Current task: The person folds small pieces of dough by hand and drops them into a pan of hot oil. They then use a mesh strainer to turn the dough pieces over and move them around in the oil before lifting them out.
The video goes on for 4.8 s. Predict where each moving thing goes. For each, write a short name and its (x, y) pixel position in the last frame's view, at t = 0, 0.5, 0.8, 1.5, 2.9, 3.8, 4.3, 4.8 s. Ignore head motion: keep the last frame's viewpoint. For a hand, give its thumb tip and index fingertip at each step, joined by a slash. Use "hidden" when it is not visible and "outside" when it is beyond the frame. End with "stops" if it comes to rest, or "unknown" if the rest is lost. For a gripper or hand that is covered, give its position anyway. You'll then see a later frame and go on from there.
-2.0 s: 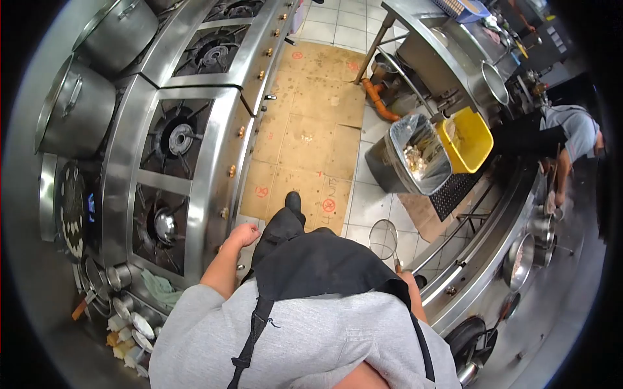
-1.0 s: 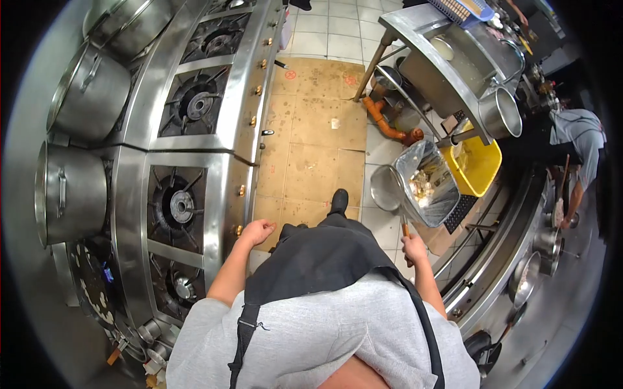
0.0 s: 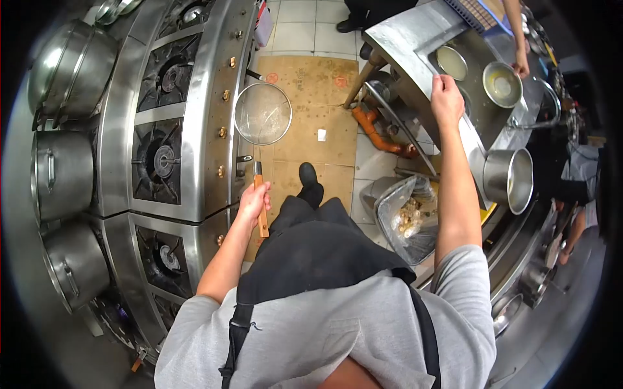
mesh strainer with wooden handle: (263, 116) (252, 103) (248, 101) (253, 103) (326, 146) (313, 116) (292, 136) (292, 120)
left hand: (268, 179)/(268, 184) (257, 161)/(258, 166) (256, 158)/(258, 163) (261, 158)/(262, 163) (303, 182)/(301, 191) (299, 152)/(297, 163) (279, 169)/(277, 180) (277, 154)/(274, 165)
right hand: (437, 75)/(440, 78) (435, 66)/(434, 80) (434, 65)/(434, 79) (435, 68)/(434, 80) (430, 71)/(431, 81) stops

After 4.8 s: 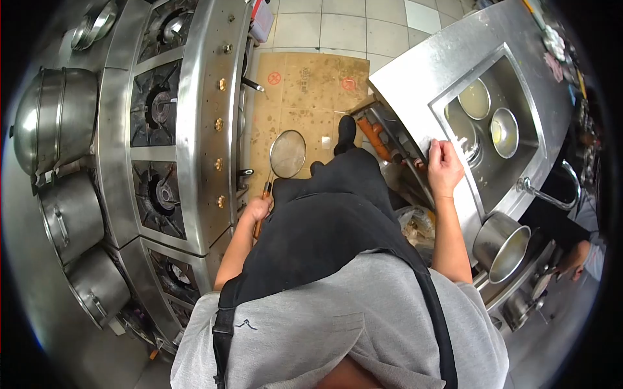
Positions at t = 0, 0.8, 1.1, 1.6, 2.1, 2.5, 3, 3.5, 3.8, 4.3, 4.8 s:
mesh strainer with wooden handle: (287, 156) (270, 206) (276, 247) (284, 277) (289, 311) (240, 367) (170, 373) (139, 347) (132, 349) (140, 360) (136, 365)
left hand: (272, 195)/(270, 204) (285, 242)/(291, 252) (301, 270)/(309, 274) (307, 292)/(315, 295) (320, 321)/(326, 322) (270, 354)/(277, 353) (202, 364)/(203, 358) (239, 330)/(242, 327) (219, 354)/(219, 352) outside outside
right hand: (436, 139)/(438, 147) (340, 159)/(343, 157) (330, 152)/(332, 149) (322, 193)/(333, 189) (305, 235)/(312, 228) (252, 326)/(250, 319) (215, 365)/(214, 364) (182, 345)/(181, 342) (177, 346)/(174, 342) (183, 362)/(181, 358) (164, 363)/(162, 360)

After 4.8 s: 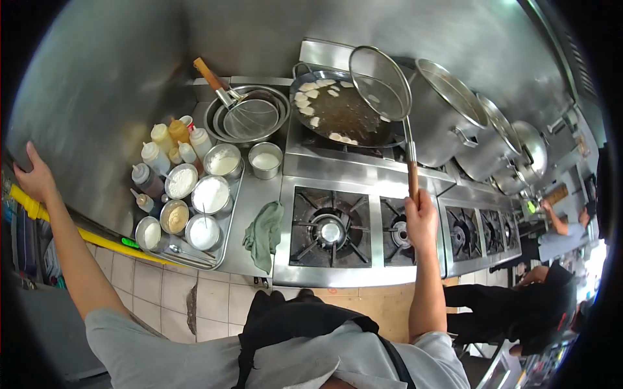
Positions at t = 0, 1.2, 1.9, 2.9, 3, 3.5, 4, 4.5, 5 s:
mesh strainer with wooden handle: (382, 87) (329, 81) (380, 86) (324, 89) (323, 90) (341, 86) (345, 98) (379, 82) (368, 108)
batch of small white dough pieces: (328, 109) (324, 109) (320, 108) (320, 115) (319, 115) (325, 119) (330, 123) (334, 122) (341, 123)
right hand: (407, 197)/(412, 197) (364, 126)/(370, 126) (404, 133)/(410, 134) (358, 134)/(359, 140) (359, 138)/(362, 143) (384, 145)/(387, 150) (386, 148)/(391, 150) (407, 135)/(413, 136) (409, 152)/(410, 157)

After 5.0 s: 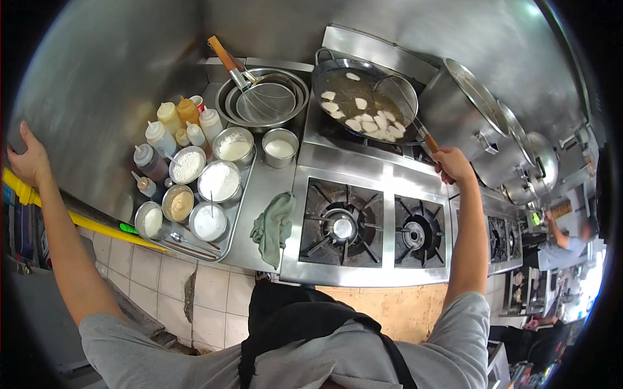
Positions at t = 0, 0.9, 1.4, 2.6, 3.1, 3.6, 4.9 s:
mesh strainer with wooden handle: (396, 102) (378, 97) (373, 86) (389, 79) (350, 74) (357, 79) (403, 87)
batch of small white dough pieces: (367, 115) (356, 108) (355, 99) (344, 98) (340, 98) (347, 100) (370, 113)
right hand: (435, 153)/(435, 158) (440, 152)/(435, 157) (413, 151)/(415, 151) (409, 121)/(409, 124) (384, 120)/(384, 125) (405, 152)/(404, 153) (445, 151)/(446, 152)

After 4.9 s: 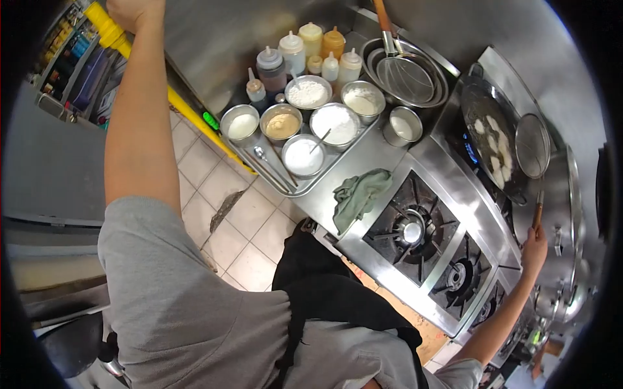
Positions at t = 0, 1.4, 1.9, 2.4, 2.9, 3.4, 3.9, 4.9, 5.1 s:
mesh strainer with wooden handle: (532, 148) hidden (533, 131) (530, 144) (509, 115) (509, 132) (512, 117) (527, 137) (516, 130)
batch of small white dough pieces: (496, 150) hidden (483, 120) (484, 127) (489, 124) (493, 127) (492, 132) (500, 144) (500, 144)

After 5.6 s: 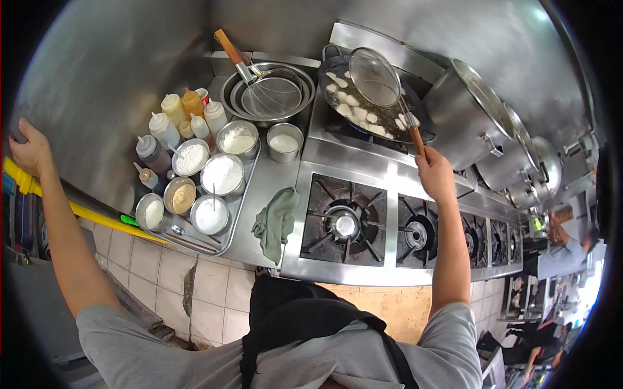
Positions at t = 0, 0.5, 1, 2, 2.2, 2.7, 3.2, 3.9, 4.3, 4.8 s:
mesh strainer with wooden handle: (376, 79) (377, 96) (412, 106) (394, 104) (391, 99) (373, 85) (408, 72) (381, 76) (355, 71) (392, 77)
batch of small white dough pieces: (359, 107) (359, 107) (359, 107) (381, 111) (378, 109) (383, 107) (377, 104) (370, 96) (358, 93) (370, 111)
right hand: (419, 156)/(421, 154) (431, 178)/(428, 172) (451, 189)/(452, 183) (438, 189)/(433, 187) (438, 187)/(433, 186) (419, 179)/(415, 175) (441, 144)/(444, 142) (407, 125)/(405, 130) (391, 128)/(391, 132) (431, 148)/(432, 143)

